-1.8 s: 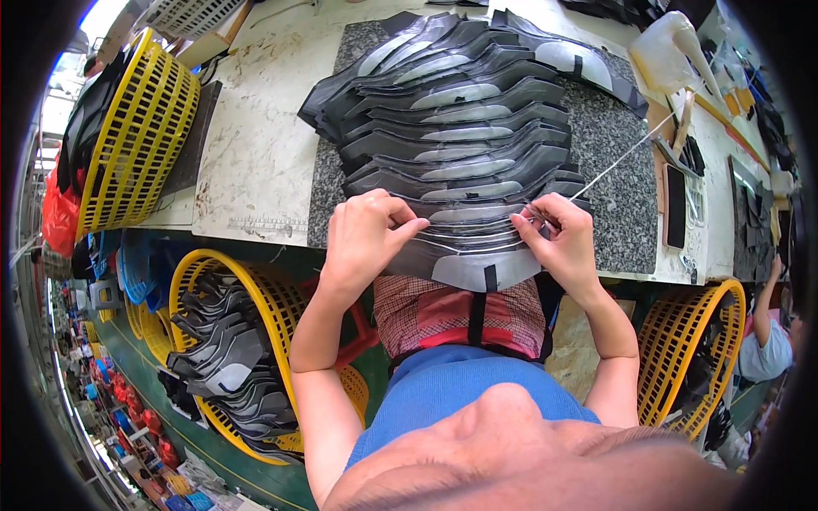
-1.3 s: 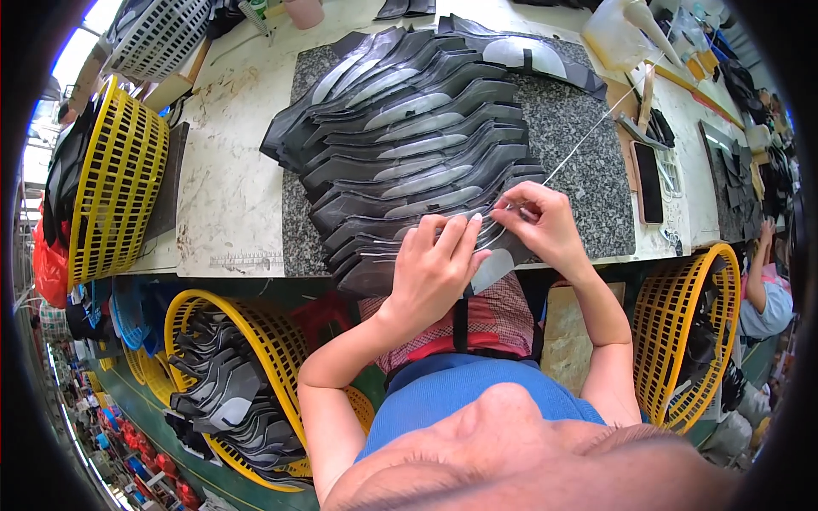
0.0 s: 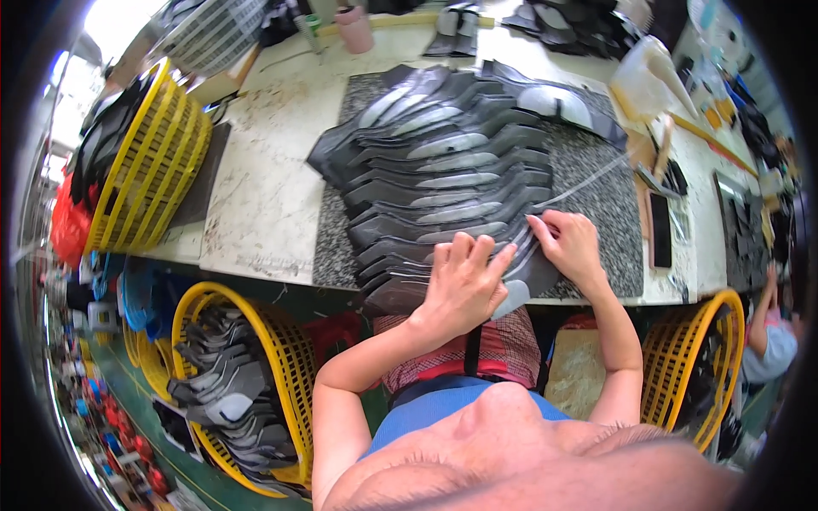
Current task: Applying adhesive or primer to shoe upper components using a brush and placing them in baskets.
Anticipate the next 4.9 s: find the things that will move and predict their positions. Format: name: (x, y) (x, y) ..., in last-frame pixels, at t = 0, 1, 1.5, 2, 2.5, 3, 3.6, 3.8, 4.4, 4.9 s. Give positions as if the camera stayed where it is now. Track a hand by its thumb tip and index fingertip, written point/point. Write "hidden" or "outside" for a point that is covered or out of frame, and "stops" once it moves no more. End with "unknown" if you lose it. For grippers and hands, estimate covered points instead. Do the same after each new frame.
thin white reinforcement tape: (562, 197) hidden hidden (565, 233) (569, 216) (586, 199) (564, 191) stops
small metal thread snips: hidden hidden hidden (536, 264) (532, 247) (551, 224) (552, 225) (552, 226) (544, 222) (544, 221)
left hand: (495, 284)/(513, 248) (510, 308)/(512, 289) (465, 322)/(465, 315) (417, 256)/(408, 249) (389, 238)/(391, 233) (495, 275)/(509, 242) (497, 275)/(512, 232) stops
right hand: (530, 221)/(546, 234) (530, 306)/(530, 305) (517, 314)/(520, 311) (510, 258)/(518, 253) (511, 242)/(524, 239) (532, 224)/(544, 220) (547, 222)/(556, 236) (535, 218)/(548, 229) (531, 219)/(545, 230) (527, 219)/(542, 226)

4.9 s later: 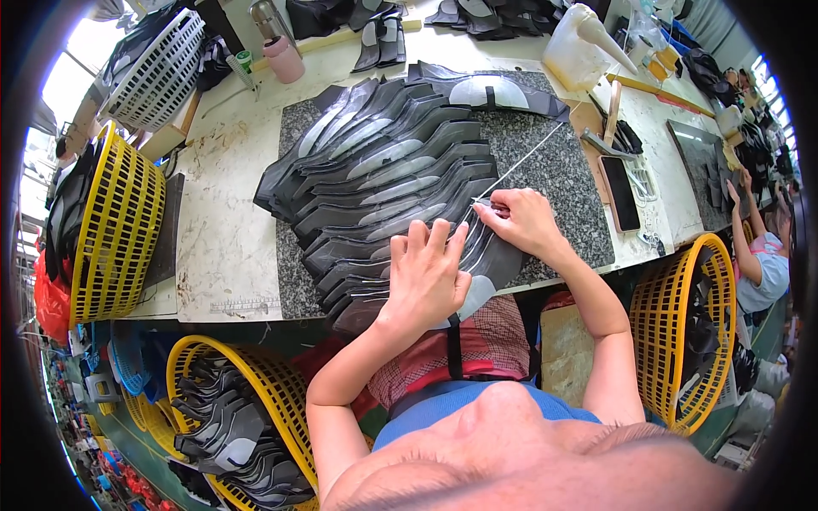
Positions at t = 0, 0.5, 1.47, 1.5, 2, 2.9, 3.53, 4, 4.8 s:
thin white reinforcement tape: (505, 176) (508, 173) (514, 232) (512, 230) (505, 198) (514, 166) (517, 168) (524, 166) (547, 156)
small metal thread snips: (493, 208) (506, 207) (477, 311) (477, 304) (478, 226) (477, 191) (488, 190) hidden hidden
left hand: (454, 271)/(461, 228) (457, 271)/(460, 230) (437, 326)/(432, 306) (431, 324)/(427, 314) (369, 248)/(360, 250) (451, 245)/(447, 216) (447, 247)/(444, 215) (448, 247)/(445, 215) (442, 262)/(444, 240)
right hand: (475, 210)/(494, 213) (486, 208)/(504, 214) (457, 313)/(451, 305) (450, 312)/(449, 302) (452, 226)/(463, 225) (462, 196)/(471, 187) (470, 190)/(490, 194) (465, 185)/(483, 190) (513, 170)/(515, 177)

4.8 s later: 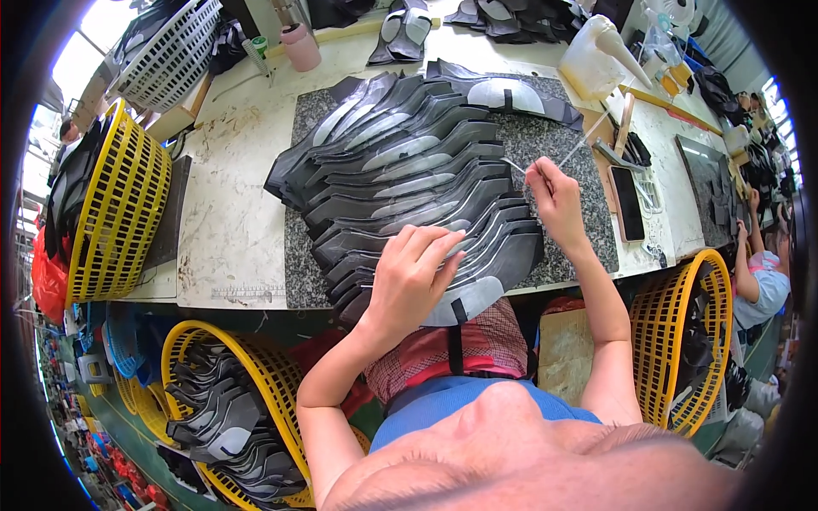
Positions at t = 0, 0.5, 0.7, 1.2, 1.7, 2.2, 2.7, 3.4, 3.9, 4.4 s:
thin white reinforcement tape: (562, 162) (504, 205) (505, 178) (511, 161) (523, 141) (511, 147) (525, 149) (545, 166) (516, 187) (493, 174)
small metal thread snips: hidden (479, 241) (477, 202) (479, 187) (484, 170) (498, 175) hidden hidden (473, 209) (453, 207)
left hand: (455, 259)/(459, 237) (394, 251)/(391, 248) (372, 225)/(359, 229) (429, 221)/(430, 198) (449, 227)/(451, 194) (450, 229)/(454, 194) (450, 229)/(451, 196) (443, 259)/(441, 219) (367, 212)/(367, 210) (389, 214)/(385, 211)
right hand: (528, 173)/(530, 180) (446, 245)/(451, 240) (447, 206)/(459, 206) (459, 190)/(470, 186) (470, 172)/(482, 168) (482, 174)/(500, 181) (477, 173)/(494, 179) (503, 194)/(500, 195) (445, 210)/(454, 209) (432, 211)/(442, 206)

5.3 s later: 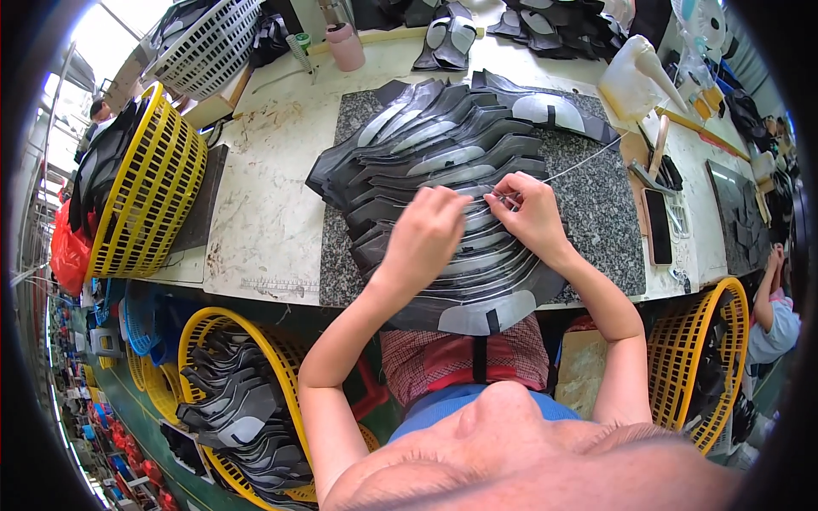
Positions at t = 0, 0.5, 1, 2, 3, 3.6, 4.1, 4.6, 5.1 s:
thin white reinforcement tape: (552, 178) (564, 170) (547, 167) (569, 160) (547, 164) (571, 161) (554, 152) (563, 148) hidden
small metal thread snips: (507, 201) (526, 187) hidden hidden (502, 182) (521, 169) (522, 167) (523, 166) hidden
left hand: (460, 220)/(467, 200) (474, 228)/(490, 197) (478, 228)/(492, 192) (473, 223)/(483, 200) (401, 194)/(391, 199) (469, 207)/(481, 184) (469, 208)/(486, 181) (471, 208)/(489, 182) (548, 223)/(497, 169)
right hand: (489, 199)/(499, 196) (507, 188)/(515, 185) (522, 184)/(536, 200) (561, 164)/(560, 171) (484, 182)/(500, 182) (505, 171)/(516, 167) (524, 171)/(536, 184) (512, 163)/(525, 172) (530, 145)/(520, 140)

